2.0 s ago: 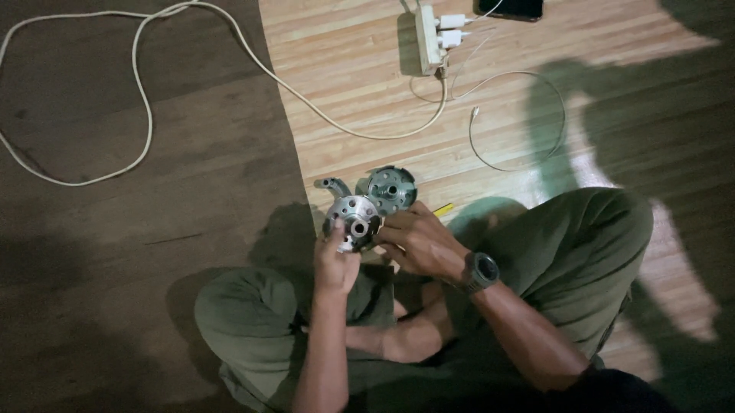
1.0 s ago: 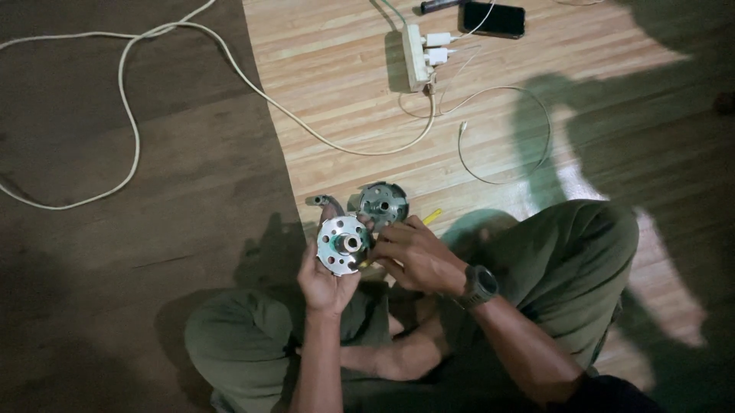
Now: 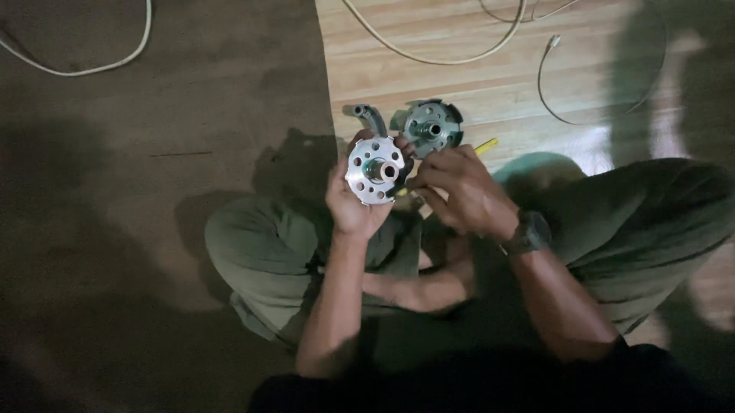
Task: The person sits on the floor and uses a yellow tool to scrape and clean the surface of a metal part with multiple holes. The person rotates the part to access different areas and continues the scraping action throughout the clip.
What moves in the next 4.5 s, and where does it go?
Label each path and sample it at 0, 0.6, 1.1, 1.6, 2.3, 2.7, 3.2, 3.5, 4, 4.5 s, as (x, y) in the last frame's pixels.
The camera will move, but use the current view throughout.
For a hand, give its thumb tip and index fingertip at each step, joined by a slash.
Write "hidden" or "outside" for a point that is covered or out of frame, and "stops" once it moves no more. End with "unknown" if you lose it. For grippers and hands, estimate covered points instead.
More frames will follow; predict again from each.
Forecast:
shiny perforated metal disc with shaft: (377, 171) (371, 173) (366, 177) (365, 175) (365, 167) (373, 166) (359, 170) stops
yellow-handled scraping tool: (443, 169) (439, 166) (438, 168) (424, 184) (426, 183) (414, 187) (417, 199) (414, 200) stops
left hand: (342, 157)/(365, 132) (338, 160)/(362, 134) (332, 161)/(356, 135) (330, 162)/(356, 135) (324, 152)/(341, 139) (335, 164)/(348, 155) (325, 169)/(346, 137) (321, 170)/(341, 137) (313, 172)/(335, 139) (303, 182)/(343, 143)
right hand: (417, 195)/(417, 190) (409, 192)/(410, 189) (407, 190)/(414, 191) (399, 204)/(400, 207) (397, 196)/(399, 195) (385, 193)/(387, 196) (386, 206)/(389, 206) (381, 205)/(385, 207) (383, 206)/(387, 211) (382, 212)/(384, 217)

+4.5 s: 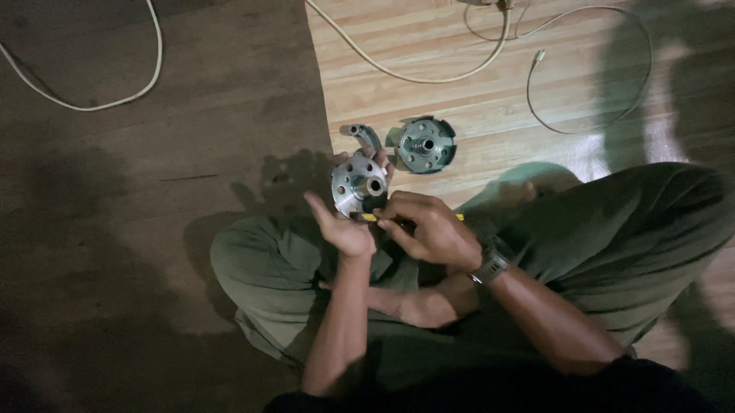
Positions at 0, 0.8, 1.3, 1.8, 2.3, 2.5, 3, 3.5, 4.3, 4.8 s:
left hand: (305, 196)/(343, 158) (314, 182)/(339, 142) (319, 184)/(352, 144) (314, 187)/(354, 145) (310, 192)/(358, 147) (307, 193)/(354, 147) (304, 194)/(352, 144) (325, 178)/(352, 142) (340, 182)/(360, 145) (345, 177)/(345, 154)
right hand: (381, 225)/(383, 230) (394, 216)/(396, 209) (388, 220)/(389, 221) (385, 222)/(389, 223) (379, 222)/(382, 225) (382, 224)/(383, 225) (376, 219)/(379, 220) (389, 214)/(389, 208) (372, 212)/(381, 211) (377, 216)/(383, 214)

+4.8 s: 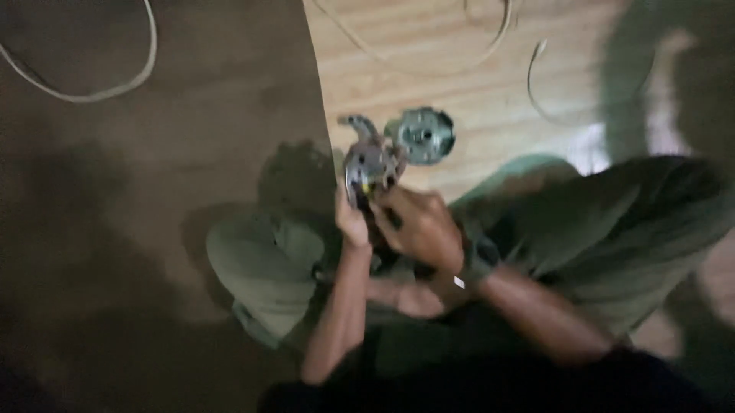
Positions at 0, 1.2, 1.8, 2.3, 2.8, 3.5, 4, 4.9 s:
shiny perforated metal disc with shaft: (369, 174) (363, 165) (363, 165) (362, 164) (358, 172) (388, 187) (394, 191) (395, 189)
yellow-handled scraping tool: (394, 209) (394, 200) (394, 194) (395, 194) (440, 197) (461, 156) (454, 160) (447, 164)
left hand: (341, 170)/(341, 146) (333, 169)/(349, 131) (332, 169)/(345, 129) (330, 163)/(337, 137) (312, 174)/(344, 129) (346, 167)/(403, 145) (364, 166)/(406, 152) (369, 172)/(406, 162)
right hand: (374, 210)/(380, 208) (370, 203)/(375, 201) (374, 194)/(380, 192) (370, 195)/(376, 193) (419, 199)/(420, 197) (432, 165)/(432, 159) (420, 178)/(424, 174) (414, 181)/(421, 183)

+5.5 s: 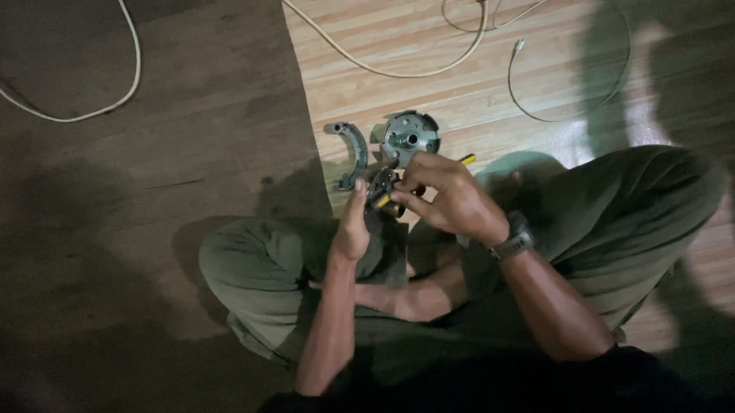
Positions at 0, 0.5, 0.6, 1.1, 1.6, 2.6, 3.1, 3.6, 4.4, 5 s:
yellow-handled scraping tool: (424, 180) (428, 170) (447, 164) (445, 161) (436, 167) stops
right hand: (392, 197)/(400, 196) (402, 185)/(409, 185) (418, 177)/(428, 174) (421, 171)/(432, 167) (406, 175)/(413, 173) (402, 176)/(412, 178) (398, 177)/(412, 175) (407, 174)/(421, 172) (405, 175)/(415, 177) (406, 175)/(415, 178)

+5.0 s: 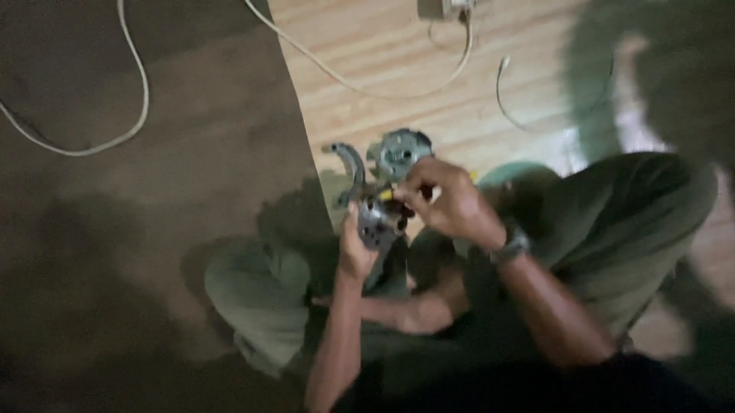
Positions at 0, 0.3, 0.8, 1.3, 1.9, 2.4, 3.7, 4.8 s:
shiny perforated metal disc with shaft: (380, 219) (381, 216) (383, 217) (379, 215) (379, 221) (373, 220) (386, 203) (389, 202)
yellow-handled scraping tool: (426, 186) (432, 178) (426, 184) (427, 180) (427, 186) (469, 147) (430, 204) (438, 211)
left hand: (351, 204)/(384, 193) (351, 202)/(389, 193) (352, 204)/(395, 188) (350, 203)/(387, 202) (350, 204)/(384, 202) (334, 205)/(391, 190) (355, 202)/(357, 173) (341, 191)/(378, 170)
right hand: (398, 193)/(407, 196) (401, 182)/(413, 186) (392, 193)/(404, 192) (396, 187)/(406, 190) (399, 199)/(403, 195) (460, 144)/(467, 153) (393, 220)/(403, 197) (399, 217)/(402, 191)

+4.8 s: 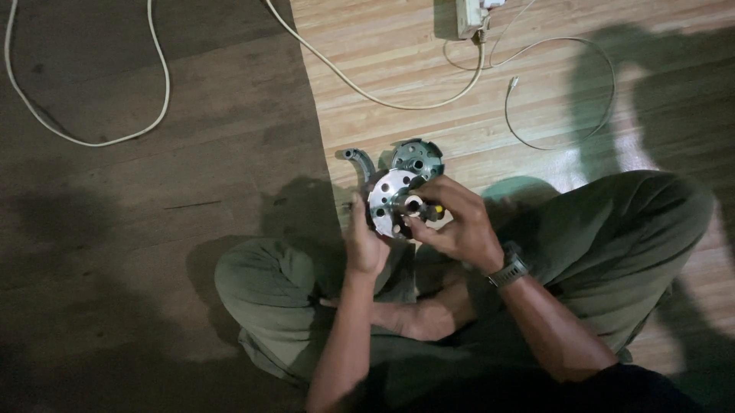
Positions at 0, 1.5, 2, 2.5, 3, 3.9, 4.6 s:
shiny perforated metal disc with shaft: (397, 204) (395, 218) (401, 222) (401, 217) (404, 220) (411, 218) (424, 234)
yellow-handled scraping tool: (444, 215) (448, 188) (442, 191) (437, 185) (444, 187) (443, 189) (457, 195)
left hand: (352, 191)/(387, 172) (369, 203)/(400, 190) (376, 197)/(418, 193) (382, 192)/(424, 203) (381, 197)/(415, 207) (397, 192)/(432, 197) (399, 199)/(435, 240)
right hand: (406, 219)/(411, 194) (418, 192)/(427, 183) (415, 199)/(424, 189) (409, 194)/(417, 186) (419, 193)/(426, 189) (415, 197)/(424, 191) (425, 204)/(437, 198)

